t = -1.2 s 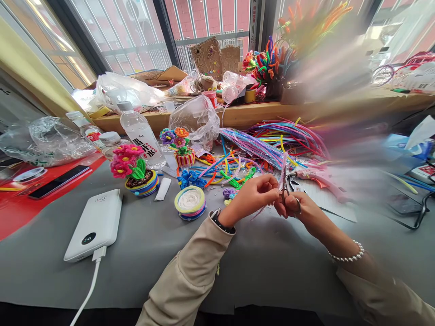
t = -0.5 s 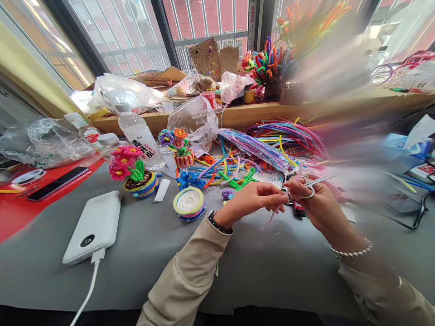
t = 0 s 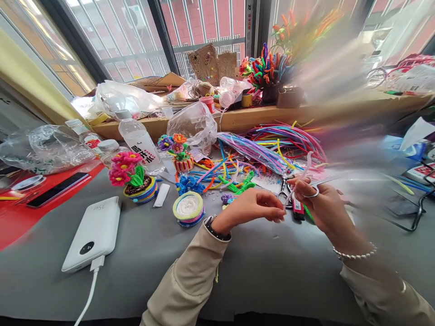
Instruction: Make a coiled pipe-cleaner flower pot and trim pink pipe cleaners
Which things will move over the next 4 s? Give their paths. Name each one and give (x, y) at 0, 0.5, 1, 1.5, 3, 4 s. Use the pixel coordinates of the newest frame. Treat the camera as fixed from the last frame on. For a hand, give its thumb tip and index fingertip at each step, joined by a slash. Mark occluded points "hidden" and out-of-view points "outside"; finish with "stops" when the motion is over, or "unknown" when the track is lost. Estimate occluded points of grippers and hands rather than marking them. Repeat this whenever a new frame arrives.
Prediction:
small metal scissors: (314, 186) (294, 188) (279, 202) (278, 204) (278, 201) (282, 202)
pale pink pipe cleaner: (306, 170) (278, 156) (289, 163) (282, 164) (278, 165) (279, 167)
left hand: (289, 216)/(285, 215) (276, 189)/(271, 189) (279, 193)/(273, 199) (281, 193)/(272, 202) (277, 193)/(271, 202) (283, 197)/(275, 205)
right hand: (296, 181)/(297, 191) (285, 198)/(271, 210) (280, 219)/(265, 226) (278, 219)/(271, 236) (271, 211)/(280, 234) (273, 211)/(285, 234)

